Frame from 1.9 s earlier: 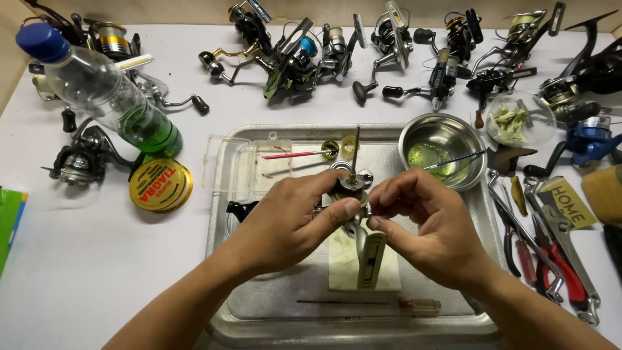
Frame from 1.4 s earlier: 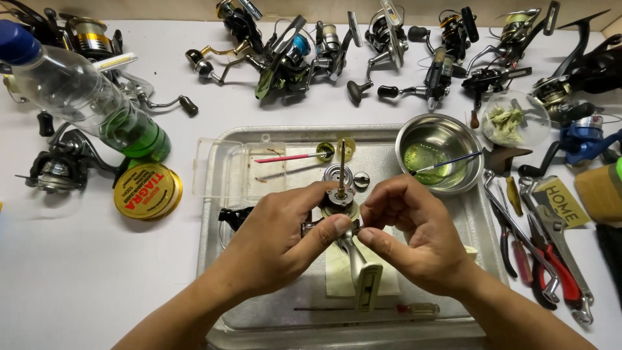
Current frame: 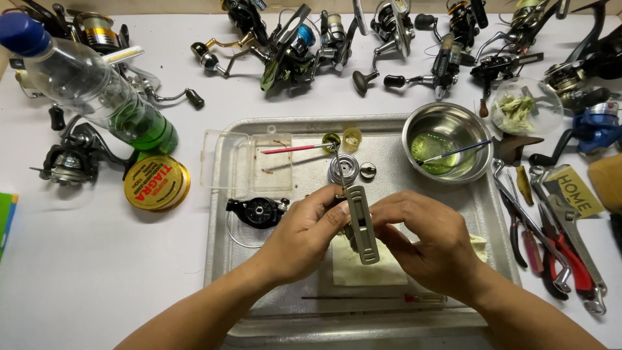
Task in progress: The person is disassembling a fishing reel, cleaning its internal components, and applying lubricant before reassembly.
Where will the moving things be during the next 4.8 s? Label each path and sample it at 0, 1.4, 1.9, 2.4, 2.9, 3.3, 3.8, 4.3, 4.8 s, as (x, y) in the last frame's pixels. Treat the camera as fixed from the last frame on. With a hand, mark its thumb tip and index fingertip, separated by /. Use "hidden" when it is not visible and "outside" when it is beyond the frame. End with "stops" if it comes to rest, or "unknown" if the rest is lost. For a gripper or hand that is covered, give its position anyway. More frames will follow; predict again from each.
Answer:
olive-silver fishing reel body: (354, 220) (347, 204) (347, 205) (353, 213) (358, 221) stops
left hand: (349, 206)/(361, 212) (339, 196)/(359, 197) (342, 196)/(359, 200) (344, 198)/(358, 203) (353, 203)/(358, 212) (354, 203)/(359, 213) stops
right hand: (372, 227)/(371, 222) (354, 252)/(373, 222) (352, 252)/(372, 218) (354, 251)/(369, 217) (372, 225)/(374, 209) (376, 224)/(376, 203) (373, 227)/(375, 214) (370, 229)/(374, 217) (373, 228)/(373, 207)

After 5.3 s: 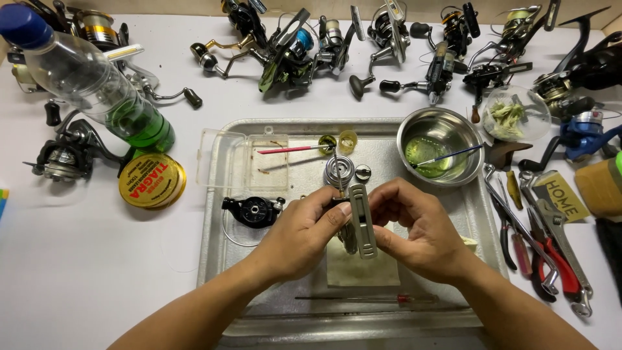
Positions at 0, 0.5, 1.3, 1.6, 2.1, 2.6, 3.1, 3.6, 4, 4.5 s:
right hand: (365, 227)/(366, 209) (365, 224)/(364, 214) (370, 231)/(371, 221) (366, 227)/(367, 217) (368, 220)/(367, 217) (368, 225)/(366, 210) (368, 229)/(372, 212) (367, 228)/(373, 217) (365, 227)/(371, 217) (365, 225)/(370, 209)

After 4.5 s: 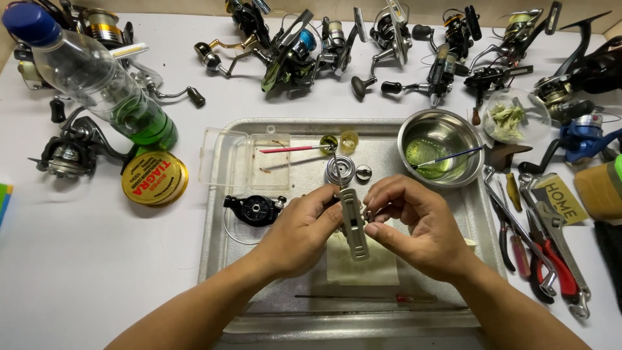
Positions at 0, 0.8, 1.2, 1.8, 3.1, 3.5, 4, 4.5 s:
olive-silver fishing reel body: (352, 221) (347, 219) (348, 231) (344, 225) (202, 218) (287, 238) (371, 223) (390, 238)
silver crank handle with black knob: hidden hidden hidden hidden (195, 261) (239, 250) (290, 237) (282, 255)
small black screw cap: (368, 216) (370, 216) (371, 222) (368, 222) hidden hidden hidden (290, 235)
left hand: (350, 202)/(359, 206) (347, 198)/(358, 213) (352, 206)/(360, 213) (348, 203)/(352, 215) (187, 192)/(235, 193) (290, 215)/(301, 226) (316, 246)/(309, 234) (281, 262)/(284, 252)
right hand: (365, 224)/(370, 208) (371, 218)/(376, 207) (364, 230)/(367, 210) (363, 229)/(368, 214) (286, 243)/(289, 237) (309, 286)/(300, 226) (372, 245)/(365, 235) (401, 249)/(405, 232)

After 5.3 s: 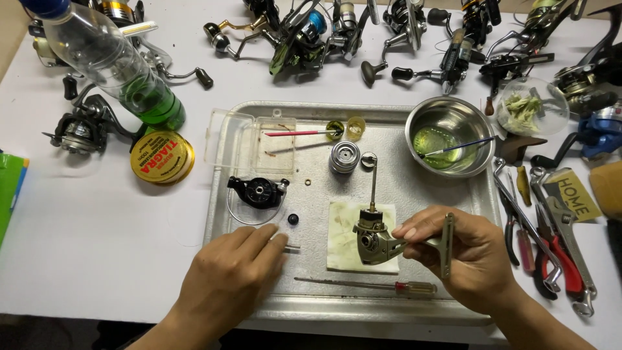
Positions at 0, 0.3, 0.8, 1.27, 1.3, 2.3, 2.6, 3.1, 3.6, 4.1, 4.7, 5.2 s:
olive-silver fishing reel body: (377, 241) (374, 249) (358, 246) (350, 228) (349, 229) (295, 131) (297, 146) (286, 150) (267, 144) (273, 146) (273, 147) (280, 149)
silver crank handle with black knob: (289, 250) (251, 254) stops
long screwdriver with red and clear handle: (367, 285) (367, 285) (367, 285) (367, 285) (367, 285) (373, 285) (367, 289) (365, 281) (396, 179) (389, 171) (375, 174) (377, 177)
left hand: (272, 248)/(279, 246) (327, 275)/(332, 232) (340, 240)/(362, 237) (321, 217)/(334, 220) (322, 216)/(335, 217) (265, 120)/(309, 114) (272, 134)/(309, 130) (263, 137)/(301, 136) (247, 148)/(281, 131) (263, 159)/(289, 138) (266, 164)/(292, 139) (276, 170)/(297, 144)
right hand: (404, 254)/(411, 241) (405, 265)/(413, 254) (401, 265)/(406, 251) (428, 221)/(398, 214) (428, 219)/(398, 212) (416, 303)/(417, 296) (416, 287)/(416, 286) (408, 286)/(409, 278) (463, 205)/(448, 195) (447, 195)/(439, 192) (433, 199)/(427, 195) (430, 200)/(425, 196)

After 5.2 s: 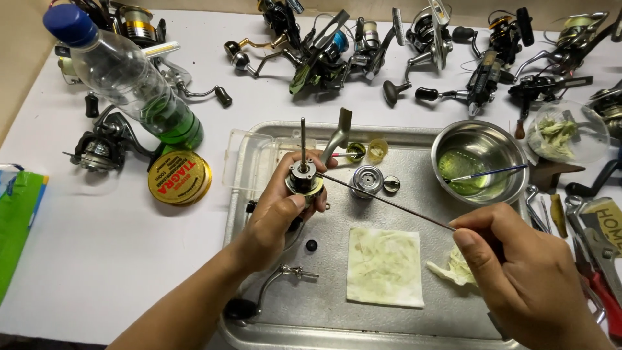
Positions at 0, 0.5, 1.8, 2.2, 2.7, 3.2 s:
long screwdriver with red and clear handle: (408, 211) (411, 206) (403, 196) stops
left hand: (302, 203)/(323, 174) (305, 205)/(326, 176) (312, 200)/(329, 168) stops
right hand: (463, 235)/(456, 229) (446, 228)/(465, 225) (445, 208)/(448, 205) (446, 215)/(462, 203) (447, 211)/(462, 200) (448, 209)/(459, 202)

